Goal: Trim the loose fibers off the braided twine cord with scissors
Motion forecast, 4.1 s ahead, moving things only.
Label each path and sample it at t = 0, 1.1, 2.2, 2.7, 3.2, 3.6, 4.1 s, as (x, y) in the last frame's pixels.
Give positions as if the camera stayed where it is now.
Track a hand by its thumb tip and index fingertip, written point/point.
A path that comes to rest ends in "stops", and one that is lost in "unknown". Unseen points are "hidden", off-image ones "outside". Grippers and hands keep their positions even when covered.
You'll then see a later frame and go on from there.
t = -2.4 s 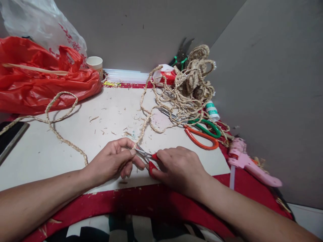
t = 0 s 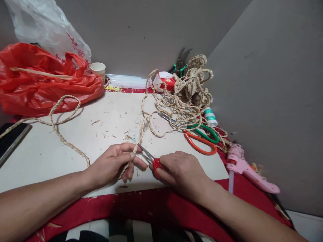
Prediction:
small red-handled scissors: (152, 159) (151, 158) (159, 156) (156, 159) (154, 157) (152, 159) (151, 161)
left hand: (138, 154)/(143, 151) (143, 154)/(143, 154) (135, 157)/(145, 147) (139, 152)/(141, 150) (138, 149)/(141, 150) (139, 152)/(140, 159) (140, 153)/(137, 164)
right hand: (159, 163)/(166, 173) (156, 163)/(163, 164) (156, 165)/(170, 171) (155, 170)/(167, 173) (155, 166)/(165, 167) (155, 164)/(163, 166) (155, 168)/(164, 169)

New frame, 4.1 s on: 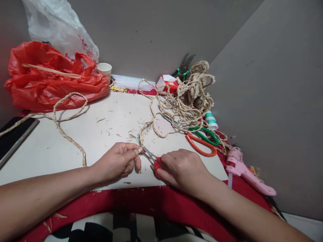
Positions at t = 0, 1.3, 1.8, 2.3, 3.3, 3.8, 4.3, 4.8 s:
small red-handled scissors: (154, 159) (152, 160) (156, 154) (156, 153) (154, 161) (158, 162) (159, 158) (159, 158)
left hand: (145, 151)/(142, 160) (143, 154)/(141, 161) (138, 147)/(139, 147) (140, 153)/(141, 147) (140, 151)/(147, 149) (141, 153)/(146, 147) (142, 148)/(141, 145) (142, 145)/(146, 151)
right hand: (158, 166)/(166, 168) (157, 166)/(164, 173) (158, 162)/(164, 167) (157, 159)/(164, 165) (158, 166)/(165, 168) stops

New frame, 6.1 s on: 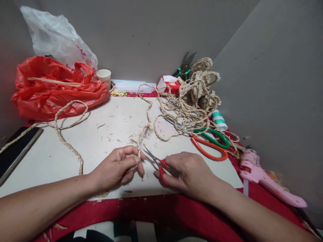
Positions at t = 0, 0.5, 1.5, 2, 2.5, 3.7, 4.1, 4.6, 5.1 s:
small red-handled scissors: (158, 164) (159, 164) (156, 168) (157, 170) (156, 170) (158, 167) (161, 167) stops
left hand: (141, 159)/(145, 159) (141, 153)/(145, 166) (146, 161)/(148, 173) (149, 161)/(146, 171) (148, 163)/(142, 174) (145, 157)/(141, 161) (141, 154)/(142, 159) (143, 157)/(142, 161) (143, 159)/(145, 165)

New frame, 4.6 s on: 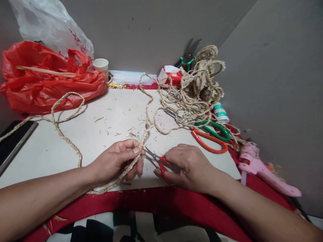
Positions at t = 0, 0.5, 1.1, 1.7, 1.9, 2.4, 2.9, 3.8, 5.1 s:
left hand: (142, 150)/(141, 154) (142, 152)/(145, 158) (143, 154)/(145, 161) (142, 152)/(144, 158) (141, 149)/(143, 155) (141, 152)/(141, 161) (142, 152)/(137, 160) (142, 148)/(143, 154) (141, 145)/(143, 151)
right hand: (159, 168)/(172, 170) (161, 168)/(170, 170) (163, 168)/(174, 173) (166, 164)/(180, 174) (162, 166)/(177, 171) (159, 167)/(170, 170) (160, 163)/(172, 172) (165, 162)/(177, 173) (160, 174)/(180, 181)

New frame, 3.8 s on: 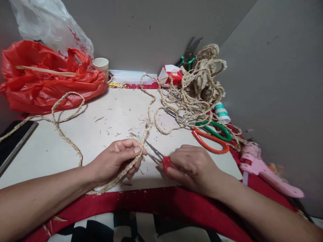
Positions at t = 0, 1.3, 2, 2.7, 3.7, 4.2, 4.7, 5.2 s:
braided twine cord: (142, 146) (141, 144) (137, 140) (143, 152) stops
left hand: (142, 149)/(144, 154) (142, 146)/(144, 152) (141, 142)/(140, 144) (144, 157)/(151, 154) (145, 156)/(144, 154) (145, 154)/(146, 152) (147, 156)/(146, 153) (147, 154)/(146, 150)
right hand: (166, 163)/(178, 173) (161, 174)/(181, 182) (167, 170)/(177, 178) (166, 165)/(180, 173) (167, 166)/(176, 165) (168, 163)/(177, 173) (168, 162)/(178, 172) (166, 162)/(174, 165)

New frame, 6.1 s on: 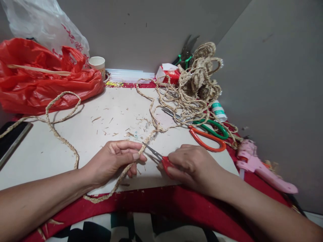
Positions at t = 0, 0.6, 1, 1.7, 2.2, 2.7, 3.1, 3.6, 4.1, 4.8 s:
small red-handled scissors: (162, 159) (160, 156) (160, 158) (157, 155) (156, 159) (155, 159) (159, 157) (158, 156) stops
braided twine cord: (141, 151) (140, 150) (137, 142) (139, 145) (139, 147) (138, 147) (135, 143) (135, 145) (137, 146) (140, 149)
left hand: (141, 154)/(142, 149) (141, 154)/(142, 149) (137, 142)/(138, 148) (140, 147)/(145, 151) (141, 150)/(143, 148) (141, 149)/(143, 152) (140, 146)/(143, 149) (138, 148)/(138, 143) (139, 151)/(138, 145) (141, 150)/(141, 154)
right hand: (165, 164)/(175, 172) (165, 159)/(175, 169) (164, 161)/(174, 170) (161, 159)/(171, 161) (161, 160)/(171, 166) (160, 160)/(171, 168) (163, 162)/(175, 169) (161, 161)/(172, 167) (159, 163)/(172, 168) (157, 163)/(169, 166)

